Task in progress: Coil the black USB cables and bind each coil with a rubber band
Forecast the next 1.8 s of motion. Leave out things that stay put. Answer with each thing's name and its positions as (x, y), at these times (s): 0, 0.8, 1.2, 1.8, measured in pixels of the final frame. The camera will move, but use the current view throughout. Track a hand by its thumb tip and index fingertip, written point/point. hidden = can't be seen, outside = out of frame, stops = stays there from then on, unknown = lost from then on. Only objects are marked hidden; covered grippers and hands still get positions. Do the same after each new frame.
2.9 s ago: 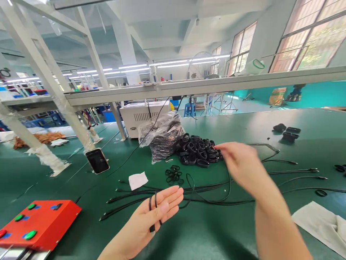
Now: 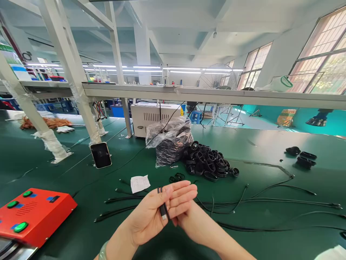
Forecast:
black USB cable: (162, 202) (165, 209) (165, 214) (149, 183)
left hand: (173, 188)/(188, 183) (179, 226)/(190, 215) (179, 204)/(195, 225) (163, 185)/(168, 167)
right hand: (170, 205)/(169, 217) (179, 216)/(179, 219) (173, 195)/(171, 200) (174, 234)/(173, 234)

